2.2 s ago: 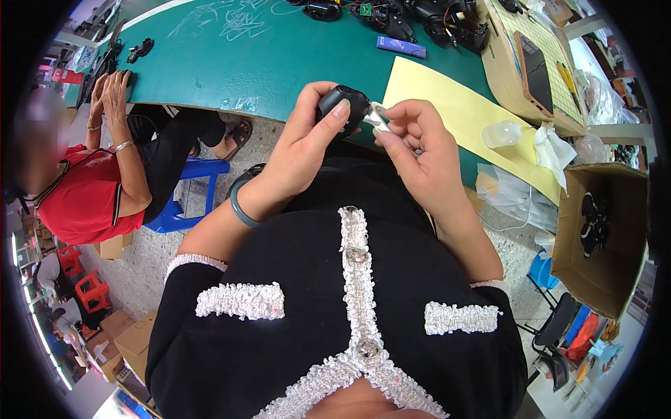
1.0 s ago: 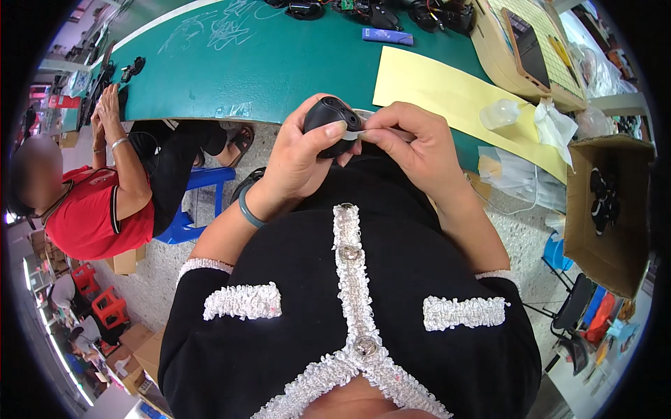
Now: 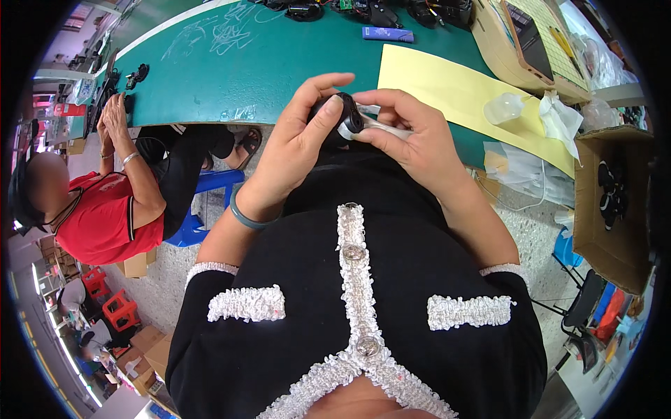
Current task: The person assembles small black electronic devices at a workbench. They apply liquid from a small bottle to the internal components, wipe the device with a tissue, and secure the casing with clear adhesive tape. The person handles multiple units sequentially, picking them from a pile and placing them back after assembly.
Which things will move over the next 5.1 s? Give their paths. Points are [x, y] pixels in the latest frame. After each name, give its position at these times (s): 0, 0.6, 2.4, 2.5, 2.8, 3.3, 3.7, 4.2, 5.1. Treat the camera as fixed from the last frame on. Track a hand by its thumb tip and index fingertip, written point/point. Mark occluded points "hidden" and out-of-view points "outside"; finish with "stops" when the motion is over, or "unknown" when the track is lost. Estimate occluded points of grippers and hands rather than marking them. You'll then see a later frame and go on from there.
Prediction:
black plastic device with tape band: [338, 117] [329, 112] [327, 121] [327, 120] [322, 109] [331, 111] [333, 109] [336, 110] [324, 92]
white tape roll: [384, 125] [390, 130] [385, 142] [385, 144] [371, 166] [367, 175] [370, 162] [368, 162] [368, 150]
left hand: [332, 96]/[349, 86] [336, 107]/[335, 86] [336, 131]/[334, 90] [333, 128]/[335, 89] [332, 125]/[345, 90] [341, 119]/[330, 87] [345, 128]/[342, 102] [349, 133]/[347, 106] [336, 104]/[328, 73]
right hand: [364, 136]/[361, 105] [375, 132]/[375, 129] [368, 131]/[368, 130] [369, 132]/[368, 132] [365, 148]/[365, 153] [369, 161]/[368, 169] [371, 126]/[362, 130] [367, 131]/[357, 133] [366, 113]/[350, 120]

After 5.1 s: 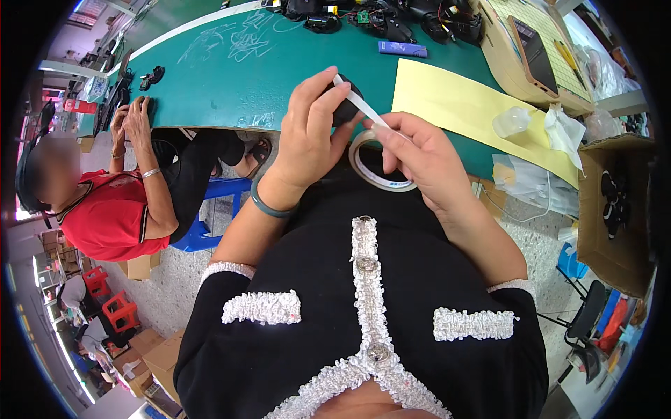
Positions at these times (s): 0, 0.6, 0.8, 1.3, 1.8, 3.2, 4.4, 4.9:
black plastic device with tape band: [344, 103] [340, 110] [343, 105] [349, 111] [335, 120] [358, 119] [367, 126] [389, 147]
white tape roll: [385, 160] [379, 170] [379, 171] [379, 157] [370, 158] [412, 131] [452, 95] [454, 94]
left hand: [354, 115]/[349, 85] [353, 114]/[348, 86] [358, 117]/[348, 84] [359, 130]/[353, 94] [355, 129]/[344, 98] [352, 110]/[361, 96] [377, 151]/[359, 98] [400, 173]/[393, 121]
right hand: [385, 124]/[368, 131] [382, 120]/[367, 135] [382, 119]/[368, 133] [374, 126]/[371, 133] [360, 140]/[358, 139] [396, 128]/[394, 116] [431, 99]/[448, 73] [402, 170]/[421, 137]

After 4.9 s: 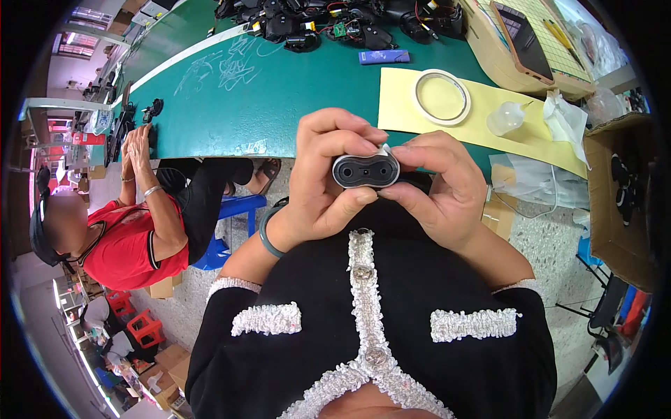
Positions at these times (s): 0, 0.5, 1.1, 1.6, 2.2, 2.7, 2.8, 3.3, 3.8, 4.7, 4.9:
black plastic device with tape band: [365, 171] [368, 180] [373, 166] [367, 151] [435, 180] [621, 140] hidden hidden hidden hidden hidden
black two-part device with circuit board: [153, 110] [153, 110] [153, 110] [153, 110] [153, 110] [153, 110] [153, 110] [153, 110] [153, 110] [153, 110] [130, 76]
left hand: [377, 196]/[366, 144] [375, 200]/[364, 151] [369, 180]/[371, 138] [355, 149]/[362, 128] [396, 201]/[391, 108] [370, 148]/[378, 124] [364, 148]/[373, 126] [374, 131]/[379, 116] [311, 47]/[305, 30] [189, 72]/[170, 77] [186, 77]/[174, 80]
right hand: [382, 191]/[396, 156] [382, 201]/[385, 148] [381, 192]/[386, 149] [364, 162]/[376, 142] [455, 183]/[455, 159] [620, 156]/[621, 156] [604, 129]/[619, 129] [609, 94]/[627, 108] [541, 183]/[540, 151] [405, 147]/[399, 140] [407, 148]/[401, 141]

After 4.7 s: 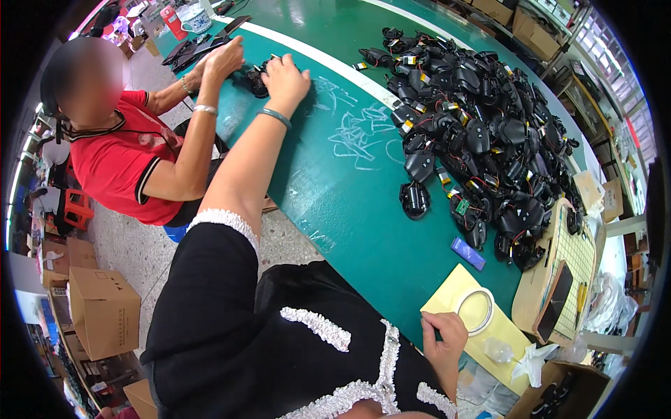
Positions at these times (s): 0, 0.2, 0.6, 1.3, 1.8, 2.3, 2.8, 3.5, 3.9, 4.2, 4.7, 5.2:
black two-part device with circuit board: [268, 68] [278, 67] [325, 119] [367, 240] [371, 273] [378, 285] [380, 291] [372, 304] [371, 325] [372, 332] [372, 351] [381, 357]
left hand: [308, 74]/[289, 59] [300, 73]/[289, 64] [329, 138]/[326, 121] [375, 230]/[385, 193] [364, 267]/[374, 227] [362, 284]/[384, 251] [372, 284]/[387, 254] [389, 303]/[393, 267] [386, 326]/[409, 297] [384, 331]/[412, 309] [379, 341]/[411, 327] [387, 333]/[417, 323]
right hand: [425, 320]/[426, 316] [425, 322]/[426, 317] [424, 318]/[427, 315] [358, 287]/[386, 256] [372, 301]/[397, 271] [386, 303]/[403, 268] [386, 301]/[388, 285] [409, 289]/[399, 283] [409, 301]/[398, 305] [405, 314]/[399, 314] [400, 331]/[398, 329] [399, 327]/[402, 330]

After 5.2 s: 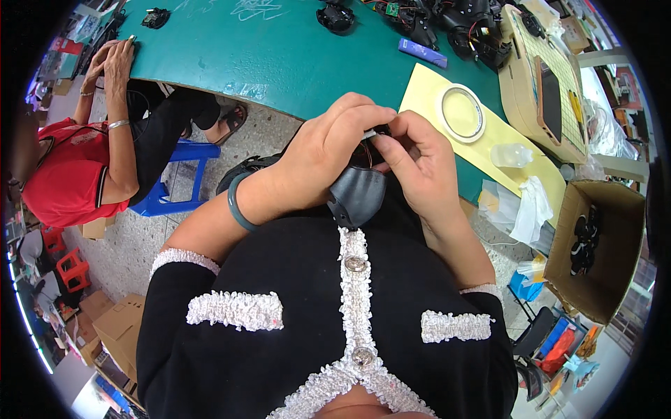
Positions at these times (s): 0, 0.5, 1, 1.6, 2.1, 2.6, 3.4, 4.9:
black two-part device with circuit board: [363, 170] [349, 110] [367, 135] [367, 151] [372, 156] [373, 158] [366, 148] [362, 128]
small clear squeeze bottle: [512, 156] [512, 156] [502, 148] [465, 143] [456, 138] [456, 141] [470, 163] [455, 172]
left hand: [367, 156]/[390, 112] [372, 126]/[362, 73] [390, 155]/[389, 93] [385, 174]/[386, 106] [389, 179]/[391, 108] [391, 180]/[392, 110] [380, 182]/[390, 105] [400, 138]/[401, 124]
right hand: [374, 137]/[381, 142] [413, 158]/[434, 132] [493, 157]/[518, 148] [461, 155]/[472, 123] [468, 152]/[459, 124] [471, 156]/[460, 127] [482, 174]/[480, 147] [456, 184]/[464, 157]

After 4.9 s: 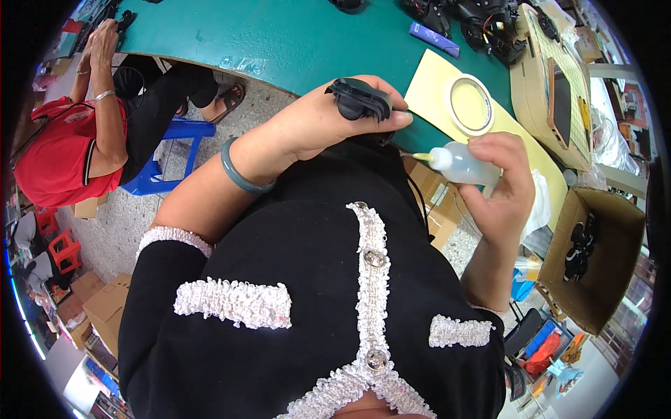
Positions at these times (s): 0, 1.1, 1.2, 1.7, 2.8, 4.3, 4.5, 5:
black two-part device with circuit board: [367, 110] [390, 85] [394, 88] [397, 88] [408, 152] [415, 116] [414, 113] [414, 108]
small clear squeeze bottle: [463, 164] [463, 130] [459, 130] [474, 133] [526, 149] stops
left hand: [407, 123]/[408, 109] [400, 67]/[412, 83] [403, 74]/[415, 85] [405, 76]/[416, 88] [375, 229]/[428, 157] [399, 165]/[406, 92] [398, 159]/[403, 93] [392, 121]/[400, 80]
right hand: [462, 177]/[474, 150] [471, 145]/[467, 118] [471, 144]/[464, 119] [490, 149]/[481, 120] [476, 127]/[403, 57] [435, 119]/[447, 73] [449, 105]/[448, 73] [444, 92]/[452, 75]

